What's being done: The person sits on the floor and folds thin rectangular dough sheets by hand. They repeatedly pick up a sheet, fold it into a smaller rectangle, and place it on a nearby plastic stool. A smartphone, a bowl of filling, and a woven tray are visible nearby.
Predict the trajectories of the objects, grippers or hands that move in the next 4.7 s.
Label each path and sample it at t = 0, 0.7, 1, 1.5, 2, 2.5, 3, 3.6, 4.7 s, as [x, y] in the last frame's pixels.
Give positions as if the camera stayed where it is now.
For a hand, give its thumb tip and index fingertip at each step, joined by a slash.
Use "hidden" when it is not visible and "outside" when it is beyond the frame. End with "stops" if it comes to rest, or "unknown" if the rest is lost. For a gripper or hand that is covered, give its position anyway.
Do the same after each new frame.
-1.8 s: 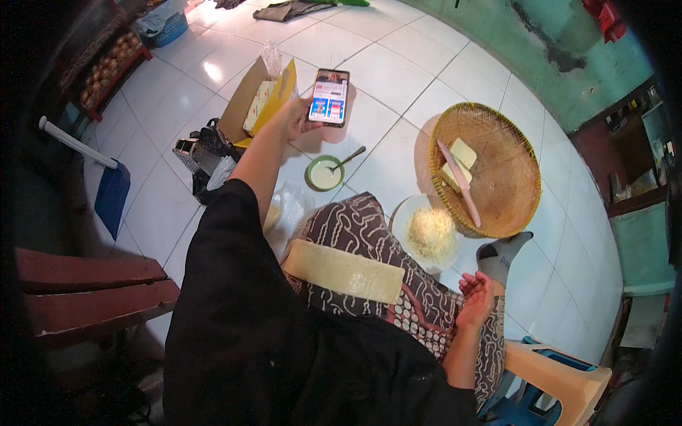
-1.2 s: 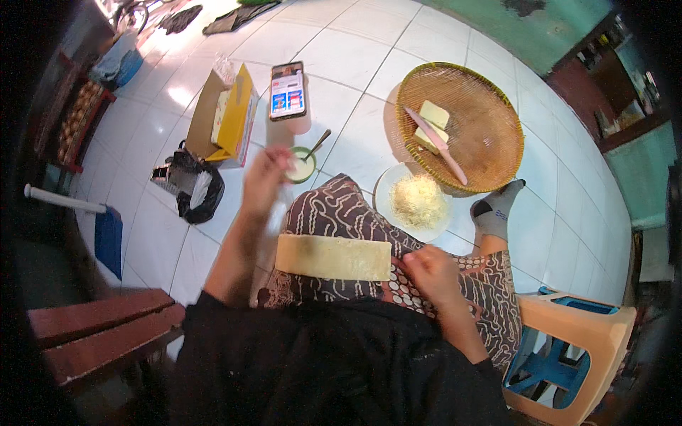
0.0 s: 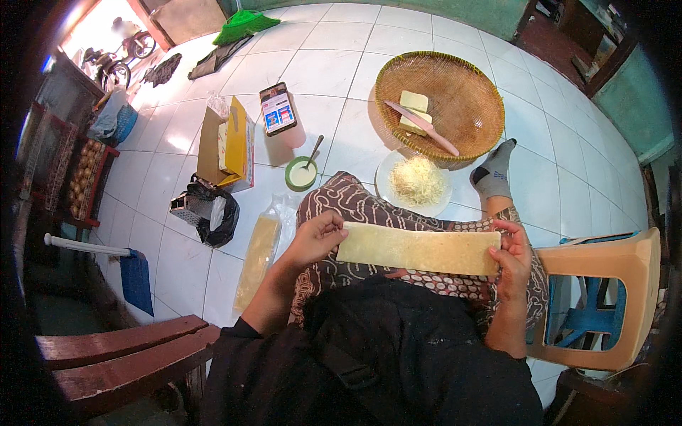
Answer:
stacked orange and blue plastic stools: [591, 300] [602, 306] [602, 265] [592, 202] stops
stack of rectangular dough sheets: [419, 249] [420, 257] [424, 251] [432, 259] [402, 260] [404, 257] [406, 258] [428, 269] [403, 262]
left hand: [346, 233]/[345, 227] [357, 232]/[361, 226] [373, 238]/[380, 226] [399, 248]/[414, 225] [284, 115]/[271, 96] [293, 106]/[280, 93] [301, 102]/[283, 86] [401, 254]/[409, 241] [453, 265]/[452, 263]
right hand: [493, 248]/[499, 220] [614, 371]/[612, 383] [624, 314]/[626, 322] [540, 245]/[550, 211] [423, 250]/[414, 235] [427, 253]/[419, 234] [430, 254]/[424, 238] [485, 263]/[486, 263] [459, 284]/[467, 267]

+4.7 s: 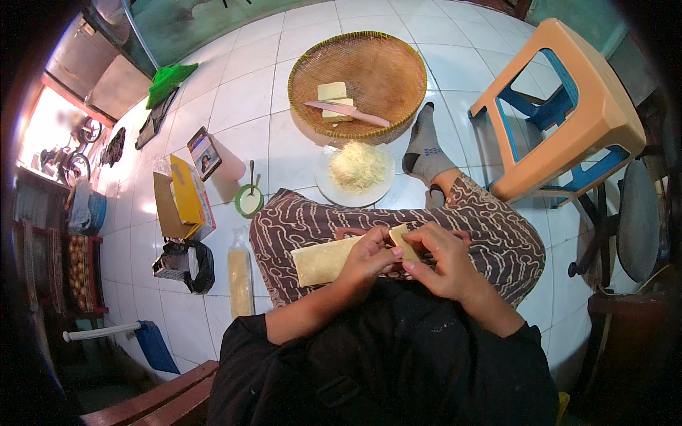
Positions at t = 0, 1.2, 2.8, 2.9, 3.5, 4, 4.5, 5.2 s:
stacked orange and blue plastic stools: [557, 117] [557, 117] [537, 88] [533, 87] [532, 101] stops
stack of rectangular dough sheets: [346, 257] [348, 256] [400, 251] [396, 251] [364, 258] [300, 258] [306, 257] [306, 257]
thin dough sheet: hidden hidden hidden hidden hidden [479, 246] [425, 246] [420, 241]
left hand: [398, 243]/[399, 242] [394, 243]/[394, 242] [361, 253]/[360, 249] [357, 254]/[356, 250] [336, 253]/[334, 246] [218, 250]/[221, 246] [397, 254]/[404, 238] [389, 244]/[392, 235]
right hand: [407, 263]/[411, 241] [424, 239]/[428, 240] [500, 117]/[514, 104] [489, 123]/[501, 105] [440, 233]/[442, 217] [546, 236]/[549, 211] [435, 255]/[436, 218] [416, 260]/[414, 253]

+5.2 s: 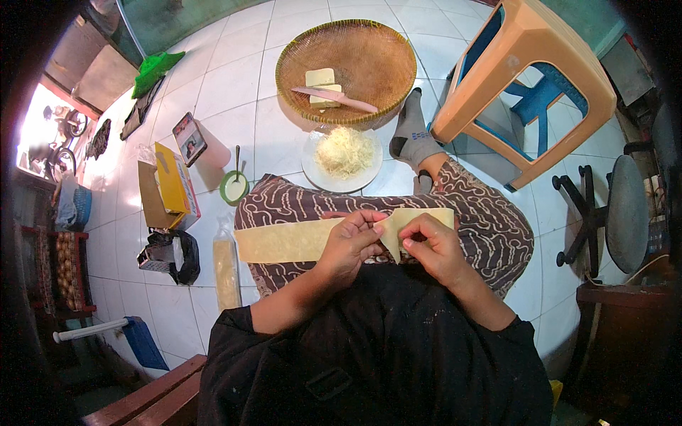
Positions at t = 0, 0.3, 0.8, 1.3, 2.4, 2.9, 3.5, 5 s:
thin dough sheet: [410, 224] [416, 221] [417, 221] [417, 222] [405, 234] [320, 222] [349, 226] [326, 232]
left hand: [379, 227]/[382, 218] [388, 236]/[386, 217] [388, 233]/[386, 219] [395, 242]/[391, 225] [379, 237]/[373, 205] [265, 243]/[228, 209] [348, 257]/[354, 236] [386, 242]/[386, 223]
right hand: [406, 243]/[404, 237] [403, 242]/[407, 233] [399, 244]/[406, 233] [404, 246]/[407, 240] [434, 232]/[424, 214] [403, 255]/[386, 242] [409, 225]/[393, 214] [405, 243]/[409, 237]

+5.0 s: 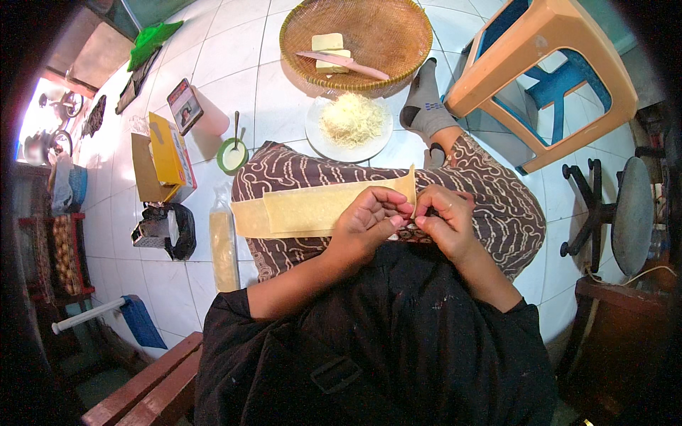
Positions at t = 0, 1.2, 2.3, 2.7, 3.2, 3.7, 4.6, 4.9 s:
left hand: [399, 219]/[399, 199] [412, 242]/[420, 202] [402, 228]/[407, 190] [404, 229]/[409, 191] [401, 227]/[408, 191] [399, 223]/[400, 188] [390, 203]/[386, 192] [400, 210]/[397, 194]
right hand: [419, 222]/[424, 215] [432, 211]/[428, 213] [425, 223]/[420, 220] [415, 224]/[417, 220] [416, 220]/[414, 218] [413, 221]/[414, 219] [419, 208]/[423, 206] [400, 226]/[413, 207]

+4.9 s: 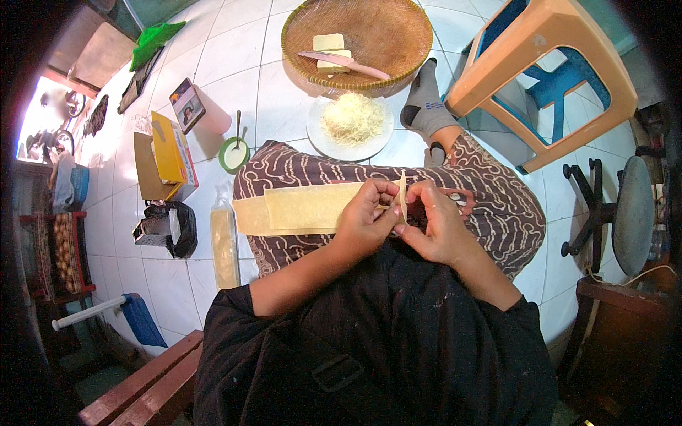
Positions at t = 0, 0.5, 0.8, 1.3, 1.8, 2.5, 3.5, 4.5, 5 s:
stack of rectangular dough sheets: [254, 215] [254, 215] [254, 215] [254, 215] [254, 215] [254, 215] [254, 215] [314, 213] [301, 209]
thin dough sheet: [328, 206] [412, 193] [417, 186] [453, 180] [536, 196] [564, 151] [504, 127] stops
thin dough sheet: hidden [389, 196] [370, 193] [377, 193] [333, 174] [216, 248] [502, 228] hidden hidden
left hand: [400, 207]/[397, 191] [381, 193]/[387, 181] [377, 189]/[379, 176] [366, 197]/[368, 171] [225, 157]/[229, 135] [140, 289]/[141, 276] [454, 230]/[501, 187] [247, 221]/[240, 210] [224, 215]/[228, 206]
right hand: [400, 223]/[412, 204] [420, 201]/[403, 191] [436, 188]/[414, 170] [469, 179]/[449, 161] [601, 204]/[598, 181] [596, 142]/[587, 128] [491, 224]/[481, 193] [540, 115]/[547, 105] [435, 145]/[423, 121]

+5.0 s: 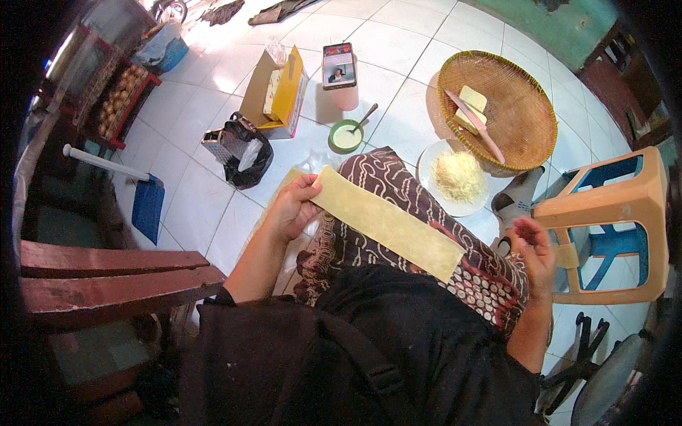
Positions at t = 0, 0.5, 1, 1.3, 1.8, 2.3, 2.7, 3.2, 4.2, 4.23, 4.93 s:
stack of rectangular dough sheets: [387, 224] [460, 221] [464, 231] [465, 235] [458, 234] [455, 233] [455, 234] [442, 241] [433, 246] stops
left hand: [319, 183]/[324, 177] [460, 262]/[477, 238] [461, 270]/[481, 259] [463, 273]/[481, 266] [456, 273]/[469, 259] [454, 273]/[474, 248] [451, 271]/[473, 248] [453, 266]/[466, 235] [443, 266]/[463, 238] [444, 266]/[463, 238] [444, 264]/[458, 231]
right hand: [520, 242]/[521, 219] [466, 246]/[475, 237] [478, 266]/[480, 264] [478, 272]/[480, 270] [473, 276]/[476, 273] [467, 274]/[471, 270] [469, 271]/[470, 271] [461, 269]/[464, 269] [456, 270]/[455, 271] [456, 269]/[455, 271] [449, 265]/[450, 265]

